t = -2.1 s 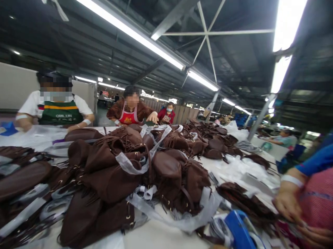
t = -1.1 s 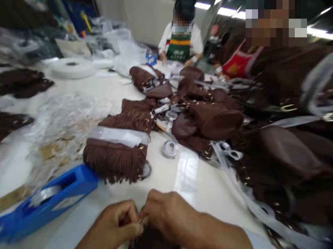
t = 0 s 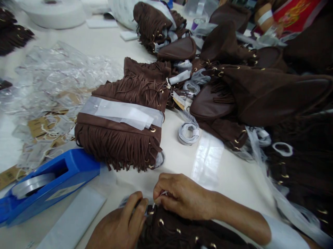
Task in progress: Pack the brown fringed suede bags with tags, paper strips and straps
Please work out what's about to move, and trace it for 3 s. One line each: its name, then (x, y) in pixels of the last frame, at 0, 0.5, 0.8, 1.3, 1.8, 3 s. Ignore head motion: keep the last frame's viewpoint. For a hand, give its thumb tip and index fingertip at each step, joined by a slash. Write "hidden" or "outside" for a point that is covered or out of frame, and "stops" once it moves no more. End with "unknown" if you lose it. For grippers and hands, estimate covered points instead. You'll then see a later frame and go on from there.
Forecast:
brown fringed suede bag: (182, 237) (181, 232) (182, 231) (181, 229) (181, 229) (178, 239)
left hand: (133, 217)/(143, 204) (134, 215)/(142, 202) (134, 215)/(142, 202) (136, 215)/(143, 201) (136, 212)/(143, 200) (147, 221)/(149, 210)
right hand: (162, 200)/(156, 201) (159, 203)/(153, 204) (159, 203)/(153, 205) (158, 203)/(152, 205) (156, 202)/(150, 208) (153, 205)/(152, 206)

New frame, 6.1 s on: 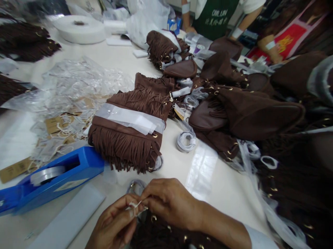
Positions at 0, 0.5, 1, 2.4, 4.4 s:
brown fringed suede bag: (169, 237) (167, 231) (174, 237) stops
brown hang tag with white string: (139, 205) (154, 198) (154, 199) (144, 203) hidden
right hand: (152, 199)/(144, 204) (164, 199)/(165, 198) (167, 199)/(164, 193) (157, 193)/(152, 199) (167, 208)/(162, 199)

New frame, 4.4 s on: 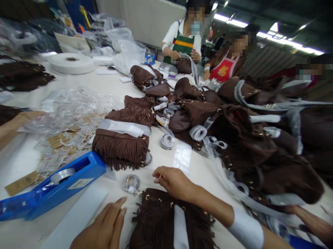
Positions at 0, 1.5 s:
coiled strap in white wrap: (131, 183) (150, 184)
left hand: (128, 210)/(131, 194) (148, 188)/(145, 184)
right hand: (156, 182)/(153, 178) (152, 176)/(147, 178)

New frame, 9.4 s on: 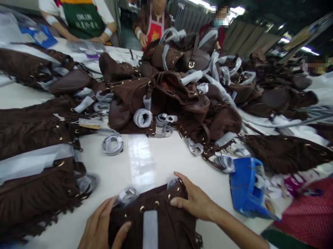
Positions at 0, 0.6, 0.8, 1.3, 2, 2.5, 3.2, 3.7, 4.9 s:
brown fringed suede bag: (153, 223) outside outside outside outside outside outside outside outside
left hand: (123, 219)/(114, 197) (127, 210)/(119, 192) outside/(121, 233) outside/(114, 240) outside outside outside outside outside
right hand: (174, 198)/(175, 173) (176, 196)/(182, 173) (177, 233)/(176, 202) outside/(166, 223) outside/(201, 241) outside outside outside outside

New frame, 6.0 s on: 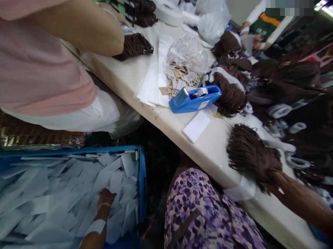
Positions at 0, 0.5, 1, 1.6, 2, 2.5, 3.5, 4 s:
brown fringed suede bag: (254, 158) (259, 158) (332, 176) (315, 172) (305, 163) (293, 165) (298, 163) (309, 158)
stack of white paper strips: (114, 183) (113, 177) (186, 190) (301, 209) (298, 211) stops
right hand: (272, 182)/(273, 180) (273, 174)/(271, 175) (330, 221)/(307, 190) (323, 201)/outside (285, 192)/(304, 181) (291, 199)/(290, 185) (288, 181)/(281, 173) (324, 170)/(314, 163)

